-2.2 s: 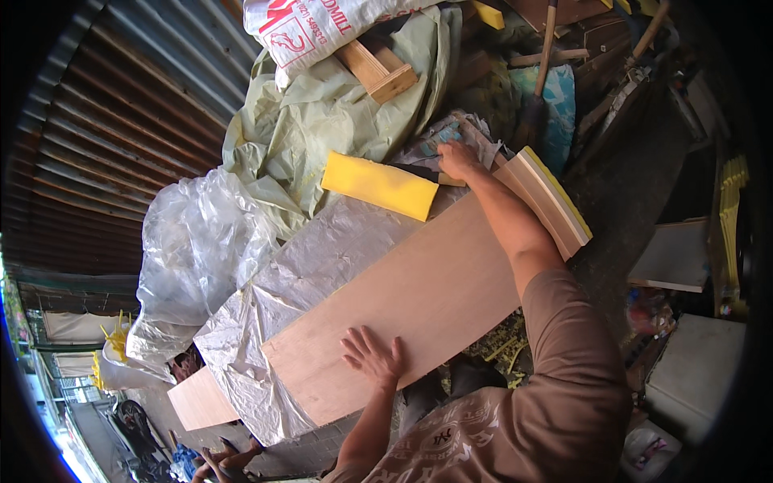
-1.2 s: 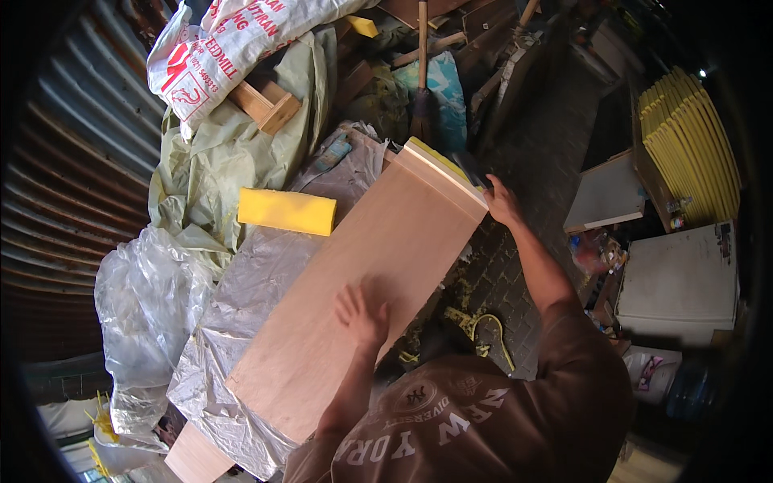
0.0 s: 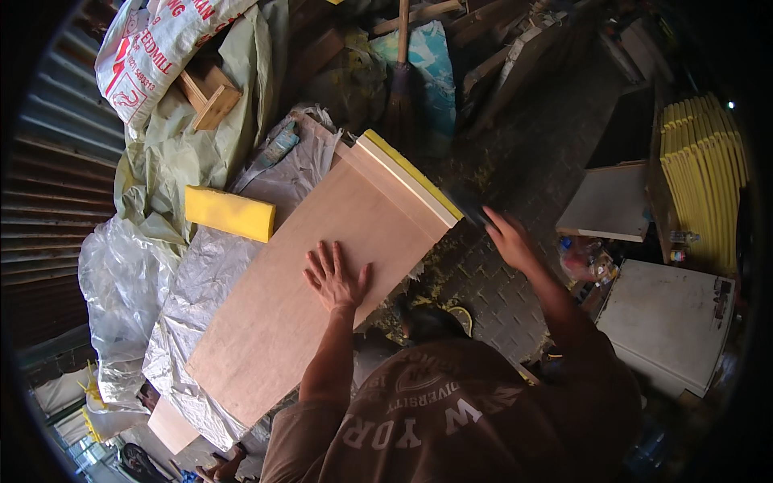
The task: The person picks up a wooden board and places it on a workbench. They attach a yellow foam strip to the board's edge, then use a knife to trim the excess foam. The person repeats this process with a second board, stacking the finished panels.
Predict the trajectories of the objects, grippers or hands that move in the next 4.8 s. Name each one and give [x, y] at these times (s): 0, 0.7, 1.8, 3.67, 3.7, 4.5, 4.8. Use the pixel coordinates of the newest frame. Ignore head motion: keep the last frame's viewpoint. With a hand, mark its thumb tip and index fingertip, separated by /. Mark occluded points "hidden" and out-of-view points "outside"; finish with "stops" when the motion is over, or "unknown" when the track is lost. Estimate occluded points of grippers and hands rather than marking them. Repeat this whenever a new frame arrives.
flat dark sanding tool: [467, 203] [418, 152] [447, 183] [468, 224] [452, 239] [466, 245] [392, 320]
right hand: [487, 227]/[483, 206] [444, 177]/[440, 156] [473, 210]/[468, 186] [450, 253]/[452, 241] [435, 267]/[438, 253] [437, 264]/[444, 250] [382, 345]/[387, 331]

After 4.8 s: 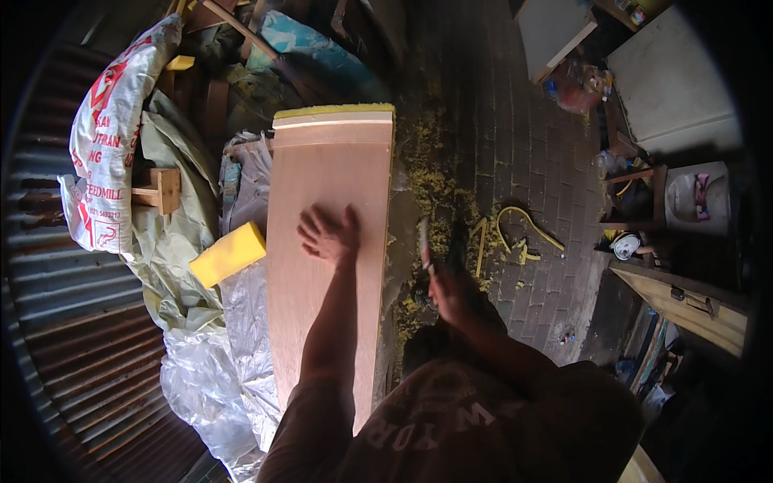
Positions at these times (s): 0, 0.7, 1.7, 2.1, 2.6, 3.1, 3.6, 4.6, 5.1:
flat dark sanding tool: [425, 248] [424, 127] [409, 237] [426, 234] [413, 297] [418, 250] [408, 283] [380, 409] [417, 285]
left hand: [340, 211]/[300, 214] [345, 272]/[306, 259] unknown
right hand: [431, 276]/[429, 262] [420, 157]/[423, 146] [412, 270]/[410, 254] [425, 259]/[420, 253] [409, 332]/[406, 316] [420, 281]/[416, 270] [407, 319]/[404, 303] [385, 432]/[387, 417] [411, 315]/[408, 299]

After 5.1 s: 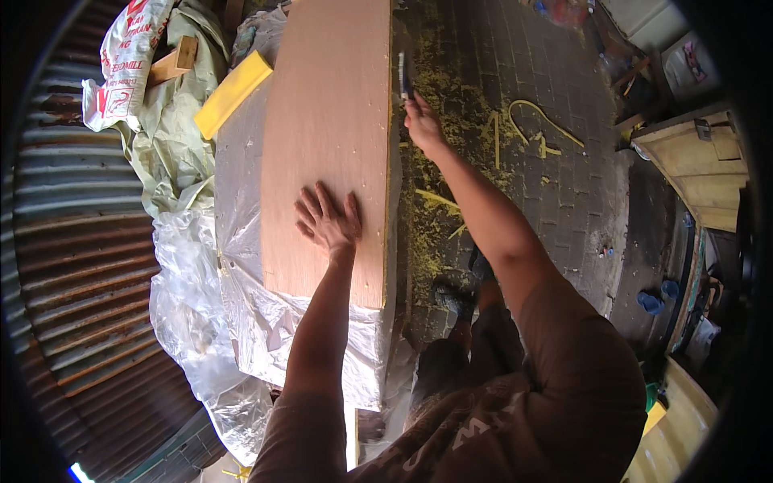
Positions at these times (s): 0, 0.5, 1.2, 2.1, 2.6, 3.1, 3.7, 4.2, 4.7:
plywood board with yellow foam backing: [327, 121] [327, 121] [327, 121] [327, 121] [327, 121] [327, 121] [324, 131] [353, 117] outside
flat dark sanding tool: [405, 78] [401, 79] [406, 166] [397, 190] [389, 64] [397, 171] [447, 205] [433, 92] outside
left hand: [349, 194]/[313, 183] [353, 199]/[318, 189] [347, 218]/[312, 206] [349, 222]/[313, 209] [351, 226]/[315, 214] [351, 223]/[315, 212] [351, 216]/[310, 207] [296, 212]/[285, 226] [392, 175]/[398, 147]
right hand: [405, 113]/[401, 107] [400, 122]/[398, 114] [418, 188]/[412, 176] [410, 198]/[406, 182] [397, 85]/[396, 82] [407, 196]/[406, 181] [451, 225]/[450, 213] [410, 115]/[426, 123] outside

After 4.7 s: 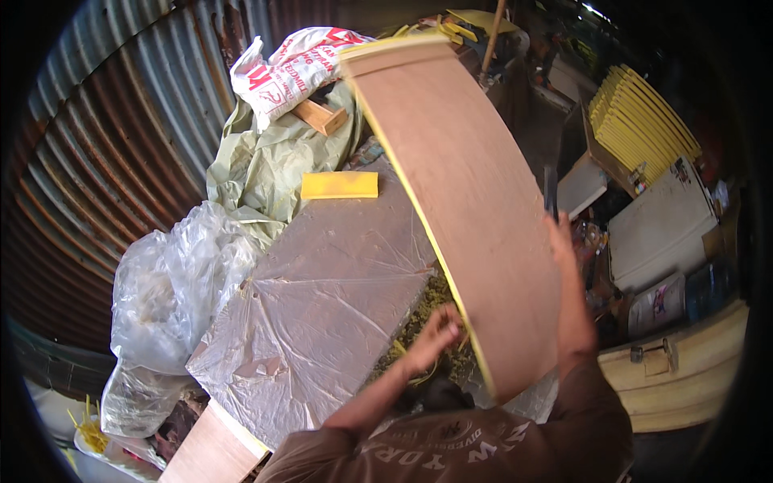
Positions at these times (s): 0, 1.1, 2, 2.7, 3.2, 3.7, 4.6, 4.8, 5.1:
plywood board with yellow foam backing: [481, 205] [401, 241] [416, 226] [416, 226] [416, 226] [400, 238] [399, 246] stops
flat dark sanding tool: [551, 193] [429, 198] [480, 212] [476, 207] [460, 237] [470, 221] [470, 214] [493, 185] [477, 214]
left hand: [441, 322]/[443, 309] [430, 293]/[424, 294] [414, 266]/[401, 244] [418, 264]/[407, 241] [415, 265]/[404, 242] [329, 270]/[304, 273] [394, 282]/[371, 259] unknown
right hand: [535, 216]/[541, 210] [436, 217]/[441, 214] [477, 219]/[473, 219] [474, 215]/[468, 220] [464, 243]/[459, 244] [468, 228]/[465, 229] [479, 217]/[470, 222] [493, 196]/[485, 202] [484, 217]/[476, 223]

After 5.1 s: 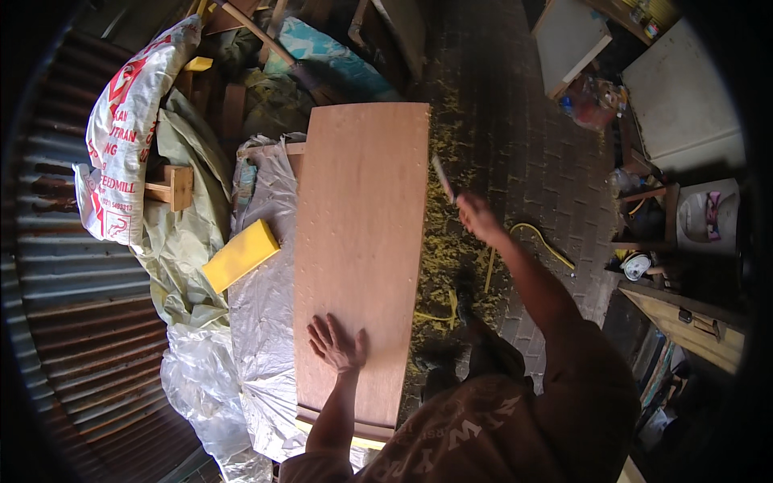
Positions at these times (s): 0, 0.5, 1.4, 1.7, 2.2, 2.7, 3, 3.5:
flat dark sanding tool: [443, 181] [451, 127] [444, 247] [430, 271] [419, 295] [423, 287] [435, 205] [423, 267]
right hand: [455, 185]/[447, 192] [464, 143]/[458, 153] [454, 264]/[441, 266] [436, 283]/[429, 276] [428, 306]/[423, 292] [434, 292]/[423, 288] [440, 236]/[433, 233] [426, 292]/[419, 295]

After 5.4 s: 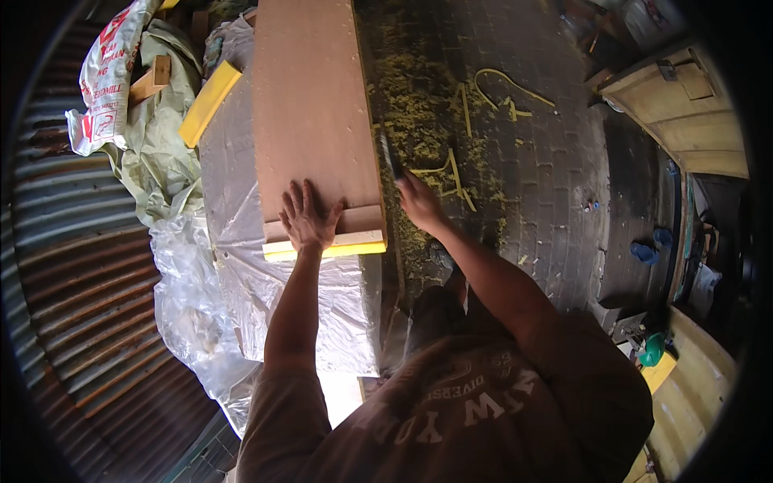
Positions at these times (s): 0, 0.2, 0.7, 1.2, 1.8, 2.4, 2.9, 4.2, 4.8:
flat dark sanding tool: [390, 157] [396, 267] [404, 255] [387, 207] [431, 228] [458, 89] outside [360, 11] [372, 21]
left hand: [343, 204]/[302, 181] [341, 204]/[301, 184] [341, 195]/[302, 176] [342, 196]/[304, 176] [342, 205]/[304, 184] [330, 159]/[299, 148] unknown
right hand: [411, 217]/[404, 219] [409, 271]/[401, 270] [414, 264]/[409, 264] [397, 230]/[396, 243] [452, 235]/[455, 245] [469, 97]/[465, 106] outside [367, 18]/[364, 24] [379, 35]/[375, 43]

